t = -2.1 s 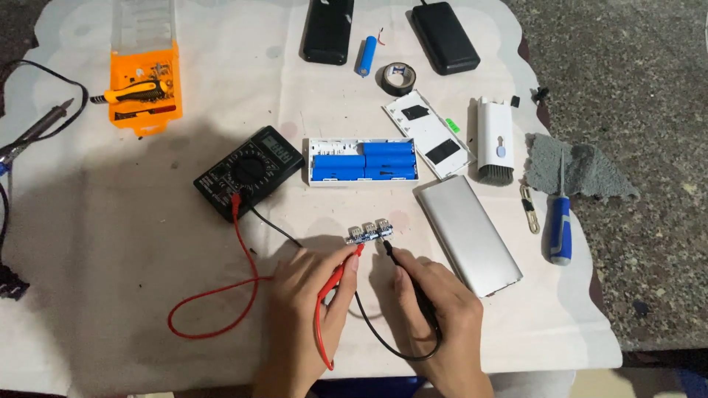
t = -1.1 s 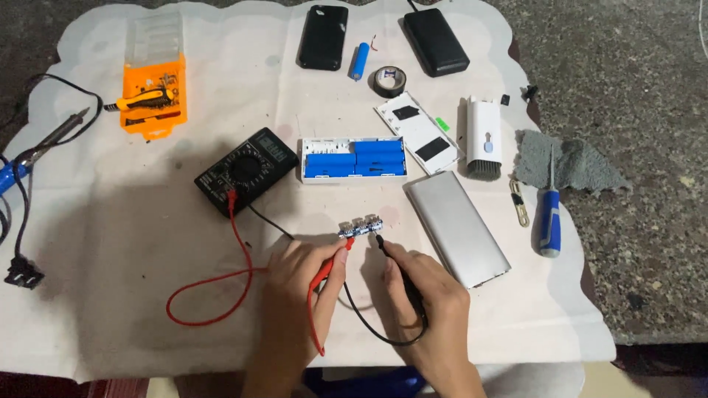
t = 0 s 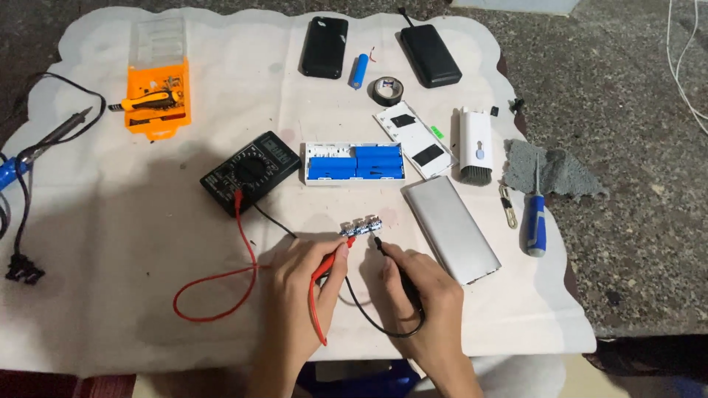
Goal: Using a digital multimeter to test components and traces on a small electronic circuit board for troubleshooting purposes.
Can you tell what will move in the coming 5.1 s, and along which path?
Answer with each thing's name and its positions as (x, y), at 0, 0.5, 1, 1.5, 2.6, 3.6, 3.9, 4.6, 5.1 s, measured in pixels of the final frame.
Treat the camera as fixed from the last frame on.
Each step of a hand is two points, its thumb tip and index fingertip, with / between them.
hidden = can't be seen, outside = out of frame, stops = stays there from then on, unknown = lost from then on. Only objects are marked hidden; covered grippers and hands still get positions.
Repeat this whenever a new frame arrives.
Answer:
red multimeter probe: (330, 260) (327, 265) (325, 265) (326, 263) (324, 264) (322, 257) (324, 258) (326, 259) (323, 224)
black multimeter probe: (400, 273) (396, 269) (394, 271) (400, 263) (408, 233) (401, 259) stops
left hand: (344, 251)/(345, 243) (344, 256)/(343, 251) (343, 257)/(342, 251) (342, 255)/(342, 252) (339, 255)/(340, 251) (336, 252)/(339, 238) (338, 254)/(340, 239) (341, 253)/(344, 241) (342, 218)/(328, 233)
right hand: (389, 264)/(382, 248) (385, 261)/(376, 245) (383, 265)/(377, 247) (389, 258)/(382, 241) (393, 235)/(386, 232) (392, 255)/(384, 236) (393, 257)/(385, 238) (391, 259)/(385, 241) (387, 257)/(383, 241)

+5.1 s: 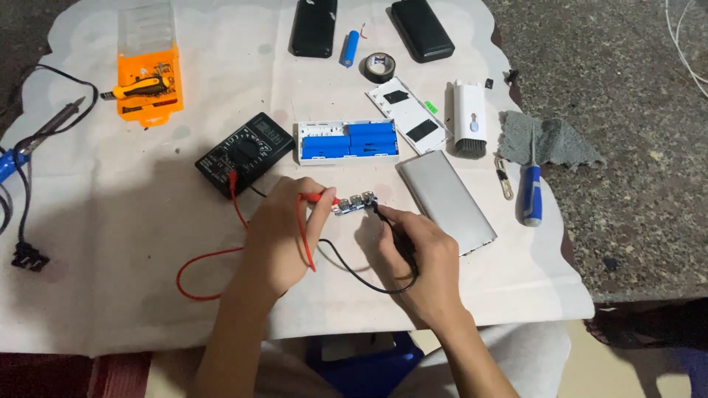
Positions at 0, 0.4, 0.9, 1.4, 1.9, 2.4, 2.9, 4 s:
left hand: (336, 191)/(323, 207) (334, 186)/(327, 202) (338, 186)/(328, 201) (333, 185)/(323, 202) (321, 185)/(324, 204) (323, 188)/(324, 205) stops

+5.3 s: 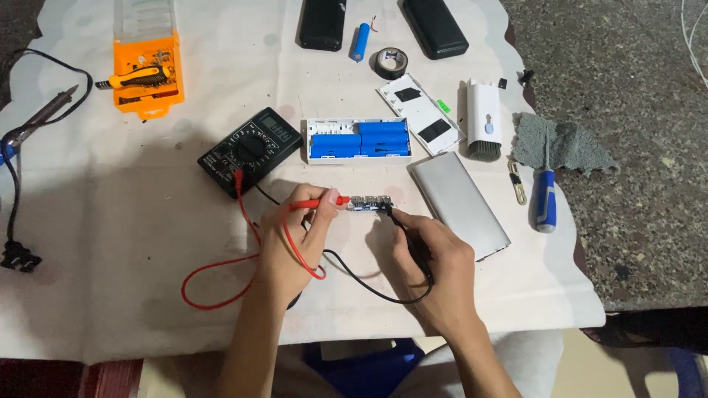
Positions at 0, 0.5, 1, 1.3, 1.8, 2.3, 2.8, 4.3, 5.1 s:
red multimeter probe: (319, 203) (319, 204) (319, 204) (319, 204) (319, 204) (324, 205) (332, 211) (329, 206) (327, 205)
left hand: (332, 198)/(331, 206) (334, 197)/(334, 207) (334, 199)/(333, 204) (334, 199)/(334, 202) (333, 196)/(332, 204) (338, 198)/(340, 198) (349, 205)/(354, 202) (341, 199)/(350, 195) (341, 200)/(347, 196)

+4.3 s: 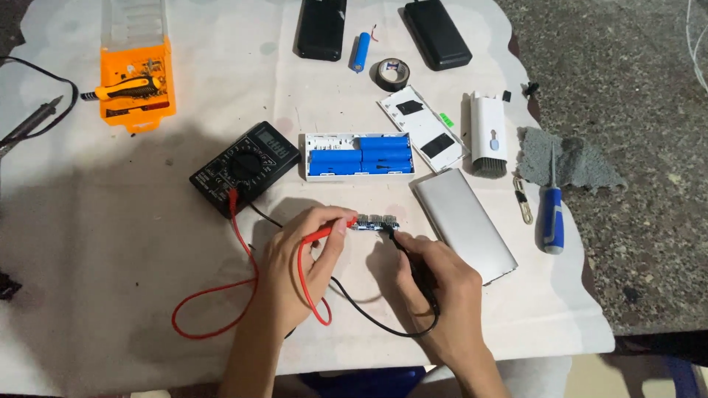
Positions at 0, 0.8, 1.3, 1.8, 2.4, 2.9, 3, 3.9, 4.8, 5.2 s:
right hand: (402, 259)/(394, 239) (399, 258)/(395, 239) (400, 259)/(395, 239) (400, 257)/(395, 238) (405, 260)/(396, 241) (414, 257)/(404, 242) (412, 257)/(404, 243) (412, 257)/(403, 242) (416, 259)/(407, 249) (413, 259)/(404, 248)

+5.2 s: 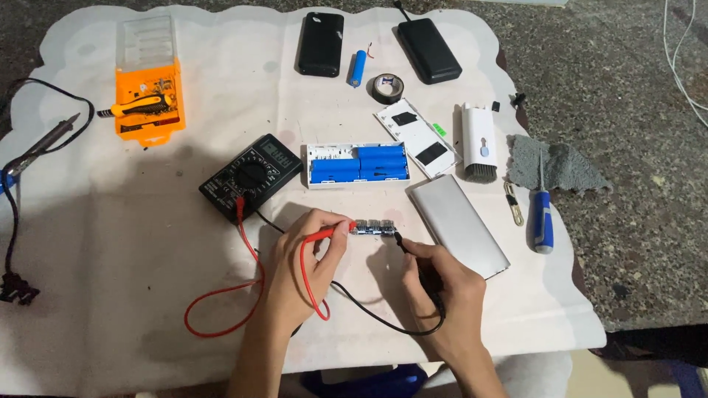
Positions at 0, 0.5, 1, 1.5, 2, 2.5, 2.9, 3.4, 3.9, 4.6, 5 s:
red multimeter probe: (329, 233) (327, 233) (328, 233) (335, 239) (342, 243) (341, 244) (341, 243) (340, 243) stops
left hand: (344, 229)/(345, 227) (342, 229)/(345, 228) (343, 228)/(345, 228) (354, 236)/(358, 229) (363, 245)/(368, 233) (361, 243)/(368, 232) (361, 242)/(367, 231) (360, 242)/(366, 231) (360, 241)/(366, 232) (355, 238)/(359, 230) (356, 238)/(359, 232)

